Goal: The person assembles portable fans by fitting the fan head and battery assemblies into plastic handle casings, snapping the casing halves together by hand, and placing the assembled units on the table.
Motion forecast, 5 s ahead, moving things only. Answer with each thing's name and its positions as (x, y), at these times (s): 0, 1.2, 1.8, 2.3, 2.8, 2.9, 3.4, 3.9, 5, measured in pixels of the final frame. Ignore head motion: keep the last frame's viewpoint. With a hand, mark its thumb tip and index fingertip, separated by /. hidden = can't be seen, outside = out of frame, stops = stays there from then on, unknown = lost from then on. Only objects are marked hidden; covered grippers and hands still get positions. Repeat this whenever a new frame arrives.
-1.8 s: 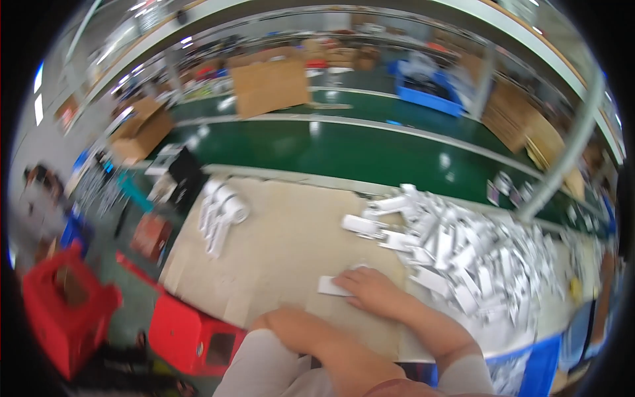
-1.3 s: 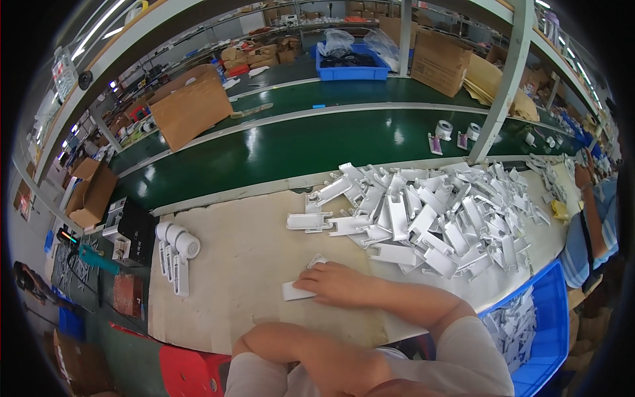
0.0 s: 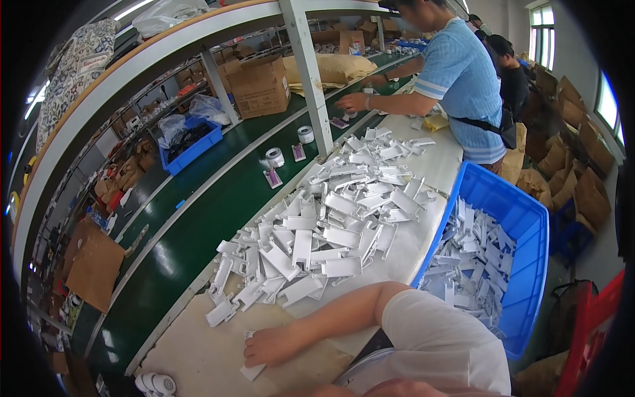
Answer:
white fan head with purple battery handle: (273, 167) (273, 167) (273, 167) (273, 167) (273, 167) (273, 167) (273, 167) (273, 167) (230, 206)
left hand: outside outside outside outside outside outside outside outside outside/(316, 396)

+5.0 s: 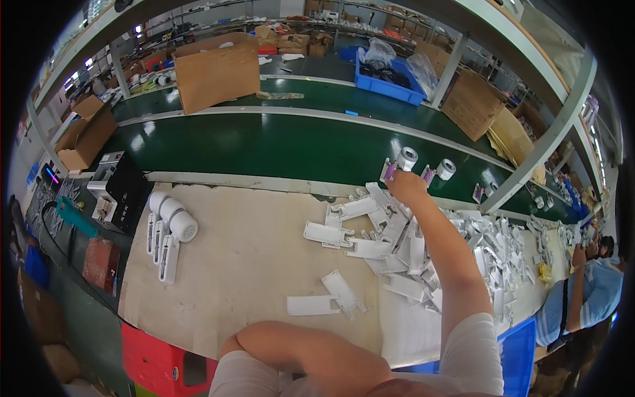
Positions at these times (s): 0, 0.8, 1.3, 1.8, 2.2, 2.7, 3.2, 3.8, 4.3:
white fan head with purple battery handle: (399, 164) (386, 148) (385, 203) (376, 240) (363, 254) (350, 261) (349, 272) (355, 274) (300, 241)
left hand: outside/(371, 390) outside/(417, 391) (352, 193)/(371, 203) (341, 193)/(370, 203) (331, 237)/(339, 231) (332, 264)/(336, 253) (332, 276)/(333, 259) (346, 266)/(348, 264) (301, 220)/(311, 211)
right hand: (386, 183)/(393, 177) (398, 145)/(394, 141) (393, 221)/(398, 192) (366, 251)/(391, 197) (390, 232)/(386, 216) (382, 239)/(372, 226) (374, 275)/(364, 244) (374, 250)/(368, 219) (320, 315)/(308, 291)

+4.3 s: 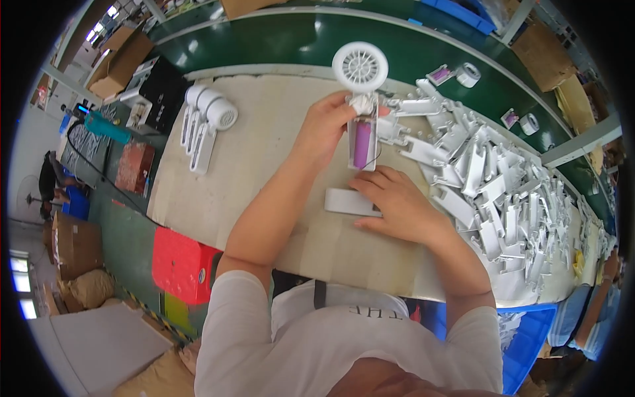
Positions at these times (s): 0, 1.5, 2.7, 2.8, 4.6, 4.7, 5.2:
white fan head with purple battery handle: (362, 104) (370, 122) (365, 113) (364, 114) (276, 106) (269, 103) (237, 105)
white plastic handle cover: (352, 202) (406, 139) (459, 126) (457, 128) (314, 123) (307, 119) (275, 119)
left hand: (362, 104)/(373, 98) (368, 127)/(375, 109) (356, 116)/(372, 107) (356, 115)/(372, 108) (279, 106)/(287, 93) (270, 104)/(278, 90) (240, 105)/(245, 89)
right hand: (365, 219)/(357, 189) (402, 159)/(413, 113) (442, 140)/(469, 106) (441, 140)/(467, 106) (319, 138)/(337, 140) (310, 132)/(329, 133) (291, 118)/(299, 125)

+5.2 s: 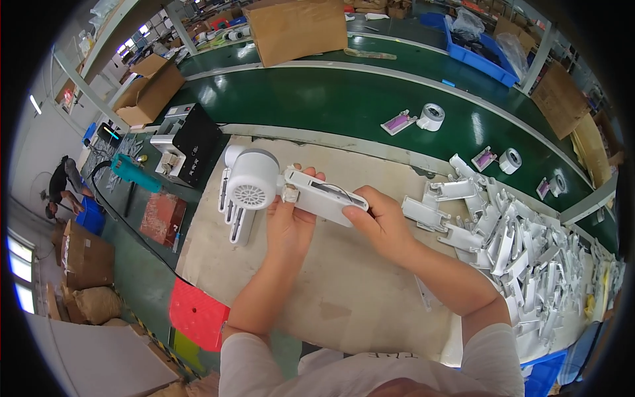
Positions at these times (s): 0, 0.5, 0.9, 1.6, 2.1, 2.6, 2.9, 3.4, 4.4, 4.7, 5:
white fan head with purple battery handle: (286, 186) (299, 195) (285, 189) (281, 200) stops
white fan head with purple battery handle: (417, 119) (417, 119) (394, 115) (422, 218) (456, 273) (463, 280) (462, 277) (460, 277) (415, 197) (423, 210) (427, 215)
white plastic handle cover: (323, 201) hidden hidden (269, 214) stops
white plastic handle cover: (426, 294) (426, 294) (426, 294) (426, 294) (426, 294) (426, 294) (426, 294) (426, 294) (486, 258) (453, 236) (448, 231)
left hand: (290, 188)/(294, 167) (293, 207)/(285, 188) (294, 198)/(288, 175) (400, 191)/(418, 193) (437, 255)/(447, 246) (443, 277)/(445, 268) (444, 278)/(443, 260) (436, 280)/(438, 259) (408, 197)/(415, 178) (411, 206)/(416, 185) (417, 216)/(421, 195)
right hand: (345, 209)/(349, 211) (384, 153)/(383, 146) (405, 122)/(399, 114) (437, 223)/(439, 189) (485, 255)/(489, 242) (492, 269)/(492, 246) (491, 271)/(494, 246) (479, 282)/(468, 252) (473, 243)/(469, 224) (441, 239)/(460, 197) (434, 238)/(457, 196)

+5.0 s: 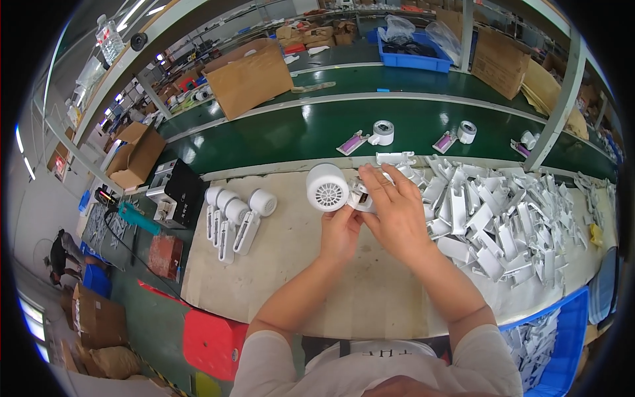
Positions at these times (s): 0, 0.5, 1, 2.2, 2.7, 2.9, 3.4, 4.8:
white fan head with purple battery handle: (347, 193) (321, 190) (326, 189) (269, 220) stops
white fan head with purple battery handle: (369, 137) (369, 137) (369, 137) (331, 177) (363, 232) (380, 232) (386, 238) (365, 195)
white plastic handle cover: (367, 198) (359, 197) (362, 205) (261, 235) stops
left hand: (351, 200)/(352, 184) (330, 197)/(325, 173) (331, 193)/(329, 169) (314, 182)/(333, 182) (355, 202)/(371, 199) (369, 226)/(378, 219) (383, 248)/(380, 237) (364, 201)/(370, 186)
right hand: (370, 213)/(366, 170) (369, 209)/(372, 181) (373, 212)/(383, 218) (364, 171)/(353, 165) (393, 252)/(393, 200) (432, 219)/(419, 199) (435, 231)/(416, 205) (401, 229)/(394, 193)

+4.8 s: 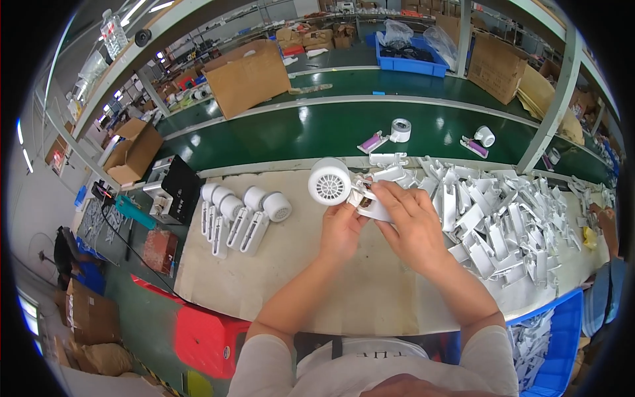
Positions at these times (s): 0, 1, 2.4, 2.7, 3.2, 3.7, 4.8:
white fan head with purple battery handle: (351, 190) (254, 186) (276, 221) stops
white fan head with purple battery handle: (389, 136) (389, 136) (357, 211) (371, 233) (388, 235) (385, 237) (347, 206)
white plastic handle cover: (378, 207) (311, 204) (265, 234) stops
left hand: (351, 197)/(358, 183) (264, 195)/(261, 157) (343, 197)/(359, 196) (353, 204)/(371, 204) (378, 250)/(378, 239) (378, 261)/(376, 247) (348, 214)/(353, 200)
right hand: (388, 225)/(380, 188) (332, 214)/(357, 200) (378, 207)/(373, 188) (393, 253)/(394, 205) (426, 227)/(406, 209) (408, 248)/(383, 219) (406, 276)/(397, 257)

